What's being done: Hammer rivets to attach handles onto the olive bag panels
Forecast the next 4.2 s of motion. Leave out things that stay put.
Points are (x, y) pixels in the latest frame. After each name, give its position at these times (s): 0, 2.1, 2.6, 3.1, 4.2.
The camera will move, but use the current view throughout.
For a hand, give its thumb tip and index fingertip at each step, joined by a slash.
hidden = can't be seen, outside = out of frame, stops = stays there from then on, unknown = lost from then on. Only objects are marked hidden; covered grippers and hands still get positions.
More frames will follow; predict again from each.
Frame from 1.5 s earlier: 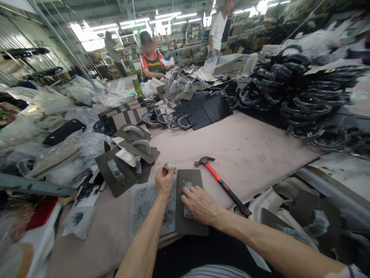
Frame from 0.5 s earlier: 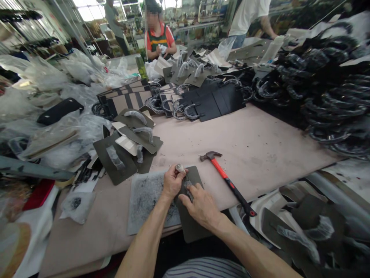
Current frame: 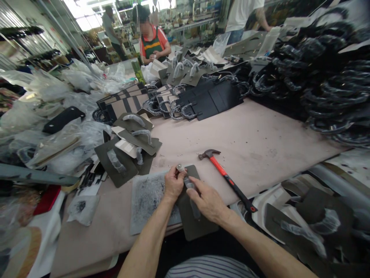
metal rivet punch: (180, 169) hidden (153, 179) stops
olive bag panel with handle: (195, 203) hidden hidden (159, 56) hidden
olive bag panel with handle: (142, 139) (142, 139) (142, 139) (142, 139) (189, 197)

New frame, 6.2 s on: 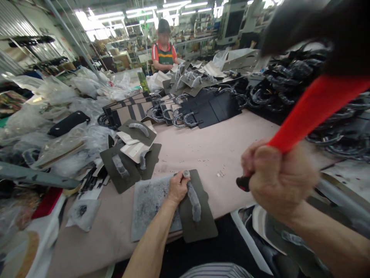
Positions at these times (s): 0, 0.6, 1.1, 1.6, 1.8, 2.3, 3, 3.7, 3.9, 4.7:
red and black claw hammer: (292, 131) (225, 183) (227, 183) (227, 183) (227, 183) (227, 183) (225, 179) (224, 177) (226, 169) (227, 183)
metal rivet punch: (186, 175) (186, 176) (162, 168) (171, 171) (172, 169) (179, 171) (183, 173) (187, 175) stops
olive bag panel with handle: (195, 205) (195, 205) (190, 202) (205, 192) (197, 203) (197, 207) stops
left hand: (188, 178)/(190, 177) (188, 179)/(190, 177) (170, 166)/(168, 167) (179, 172)/(177, 172) (179, 170)/(178, 168) (185, 173)/(183, 169) (188, 176)/(188, 174) (189, 180)/(192, 178) stops
right hand: (238, 165)/(235, 171) (217, 184)/(213, 174) (194, 194)/(192, 191) (197, 177)/(202, 177) (193, 188)/(196, 186) (204, 191)/(203, 175) (211, 184)/(211, 177) (215, 176)/(219, 181) (219, 167)/(225, 173) (209, 186)/(208, 176)

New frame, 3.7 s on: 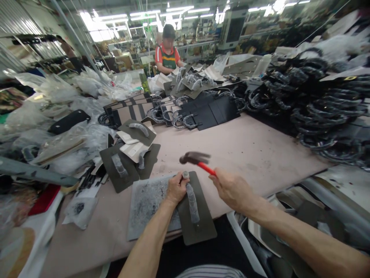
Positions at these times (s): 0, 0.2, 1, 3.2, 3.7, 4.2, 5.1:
red and black claw hammer: (220, 178) (222, 170) (223, 183) hidden hidden hidden (227, 188)
metal rivet punch: (185, 175) (185, 178) (186, 176) hidden (159, 175) stops
olive bag panel with handle: hidden hidden hidden hidden hidden (151, 126) (189, 192)
olive bag panel with handle: (138, 131) (138, 131) (138, 131) hidden (156, 156) (163, 164) (163, 164)
right hand: (212, 176)/(215, 181) (216, 168)/(221, 174) (205, 187)/(205, 176) unknown

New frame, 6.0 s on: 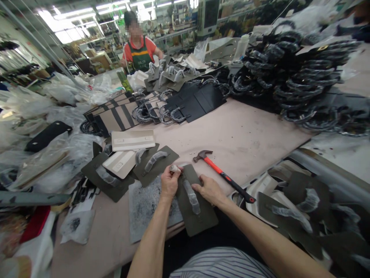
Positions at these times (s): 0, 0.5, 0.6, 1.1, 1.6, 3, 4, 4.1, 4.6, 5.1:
red and black claw hammer: (223, 175) (223, 173) (223, 173) (216, 163) hidden (223, 177) (223, 177) (223, 177) (224, 177) (224, 154)
metal rivet punch: (173, 169) (176, 168) (177, 168) (181, 170) (182, 171) (161, 164) (177, 166) (177, 167) (181, 169) (182, 168)
left hand: (180, 170)/(180, 168) (182, 171)/(181, 168) (182, 171)/(182, 168) (184, 174)/(187, 173) (183, 174)/(186, 173) (169, 164)/(167, 162) (183, 168)/(183, 167) (183, 168)/(183, 167) (185, 171)/(186, 170) (185, 173)/(187, 172)
right hand: (194, 185)/(198, 184) (214, 170)/(217, 167) (216, 171)/(218, 168) (207, 162)/(209, 168) unknown

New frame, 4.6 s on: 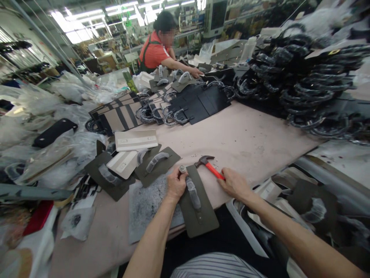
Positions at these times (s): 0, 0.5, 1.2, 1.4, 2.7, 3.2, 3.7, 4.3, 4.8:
red and black claw hammer: (225, 181) (226, 158) (216, 172) (221, 176) (210, 172) stops
metal rivet punch: (182, 170) (183, 169) (184, 168) (184, 172) (168, 179) hidden hidden (157, 172) (156, 177)
olive bag panel with handle: (195, 200) (195, 200) (195, 200) (195, 200) (193, 202) (165, 57) hidden hidden hidden
olive bag panel with handle: (157, 164) (157, 164) (157, 164) (157, 164) (157, 164) (157, 164) (157, 164) (151, 166) (165, 180)
left hand: (186, 173)/(187, 172) (186, 174)/(188, 174) (186, 175)/(188, 174) (186, 175)/(188, 173) (174, 178)/(173, 178) unknown
right hand: (219, 177)/(221, 176) (218, 161)/(220, 168) (211, 177)/(215, 179) (216, 173)/(219, 175) (197, 186)/(195, 186) (183, 77)/(185, 83) (174, 143)/(174, 146) (159, 162)/(156, 162) unknown

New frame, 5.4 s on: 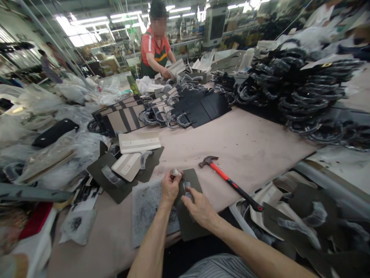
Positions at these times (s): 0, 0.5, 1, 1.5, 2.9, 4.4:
red and black claw hammer: (228, 180) (227, 178) (225, 182) (224, 150) (226, 179) (226, 179)
metal rivet punch: (173, 174) (177, 171) (183, 171) (183, 172) (164, 169) (181, 173)
left hand: (181, 173)/(178, 170) (183, 173)/(181, 171) (185, 175)/(187, 173) (185, 176)/(188, 175) (173, 170)/(169, 170) (188, 175)/(186, 172)
right hand: (184, 196)/(184, 188) (216, 179)/(217, 173) (216, 176)/(218, 180) (218, 157)/(221, 162) (208, 193)/(209, 207) (205, 189)/(203, 178)

